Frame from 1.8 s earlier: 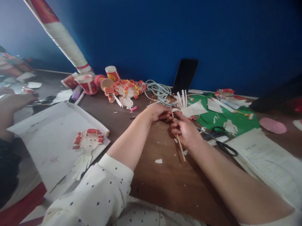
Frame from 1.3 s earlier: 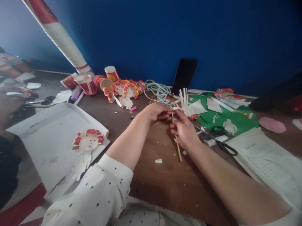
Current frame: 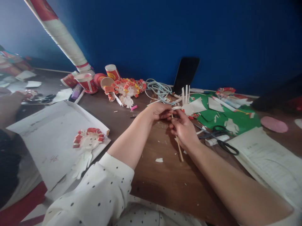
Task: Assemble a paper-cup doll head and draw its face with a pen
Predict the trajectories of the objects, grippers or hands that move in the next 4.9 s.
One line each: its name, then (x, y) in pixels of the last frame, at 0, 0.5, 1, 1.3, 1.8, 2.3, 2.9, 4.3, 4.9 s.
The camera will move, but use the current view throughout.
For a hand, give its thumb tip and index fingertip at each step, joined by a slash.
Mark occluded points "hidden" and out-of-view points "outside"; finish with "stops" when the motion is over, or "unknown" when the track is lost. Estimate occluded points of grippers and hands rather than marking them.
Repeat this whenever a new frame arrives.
left hand: (172, 109)/(174, 109) (172, 109)/(175, 109) (174, 109)/(174, 109) (173, 110)/(174, 109) (171, 109)/(174, 109) (172, 109)/(174, 108) (173, 110)/(175, 108) (178, 104)/(174, 109) (176, 107)/(174, 108)

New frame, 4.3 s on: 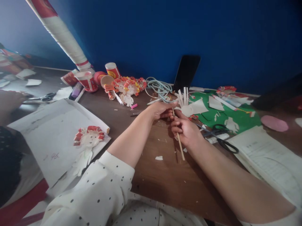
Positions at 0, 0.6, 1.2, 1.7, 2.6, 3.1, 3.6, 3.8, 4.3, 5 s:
left hand: (178, 102)/(174, 107) (176, 106)/(174, 106) stops

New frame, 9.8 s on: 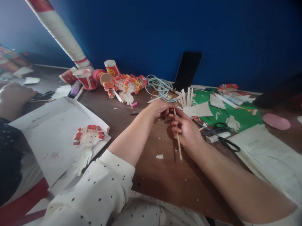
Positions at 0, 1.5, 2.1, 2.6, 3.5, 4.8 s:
paper-cup doll cutout with fringed strips: (191, 110) (190, 110) (189, 110) (187, 109) (186, 109) (183, 108)
right hand: (172, 118)/(174, 109) (172, 117)/(173, 112) (171, 117)/(173, 113) (173, 117)/(173, 113) (171, 118)/(172, 112) (170, 119)/(169, 115)

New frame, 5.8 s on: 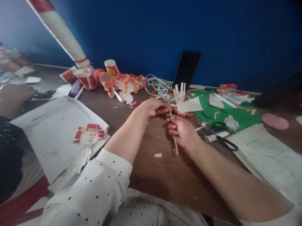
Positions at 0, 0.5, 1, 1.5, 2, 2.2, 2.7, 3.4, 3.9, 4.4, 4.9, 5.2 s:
left hand: (170, 106)/(171, 104) (170, 105)/(172, 104) (170, 104)/(172, 104) (174, 104)/(170, 103) (174, 102)/(169, 103) (174, 101)/(169, 102) (172, 103)/(169, 102) (171, 97)/(169, 100) (169, 100)/(169, 101) (169, 101)/(168, 99) (172, 100)/(169, 101) (170, 101)/(168, 102)

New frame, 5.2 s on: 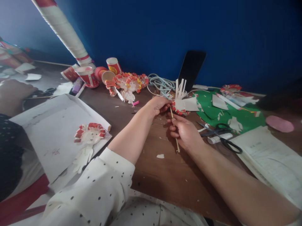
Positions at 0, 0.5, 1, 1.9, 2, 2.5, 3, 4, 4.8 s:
thin wooden stick: (175, 129) (181, 127) (184, 132) (190, 152) (189, 151) (187, 142) (184, 126) (187, 129) (187, 131)
paper-cup doll cutout with fringed strips: (181, 104) (182, 104) (182, 105) (181, 105) (181, 105) (182, 100) (184, 101) (193, 101) (193, 101)
left hand: (173, 101)/(171, 102) (173, 98)/(173, 102) (178, 92)/(172, 102) (173, 100)/(170, 103) (174, 95)/(170, 102) (168, 96)/(168, 96) (170, 105)/(172, 107) (175, 103)/(174, 106) (173, 106)/(174, 106)
right hand: (171, 120)/(169, 115) (174, 120)/(170, 113) (178, 126)/(171, 119) (181, 143)/(176, 135) (180, 143)/(176, 135) (180, 135)/(176, 128) (178, 117)/(175, 112) (180, 113)/(178, 111) (178, 115)/(176, 107)

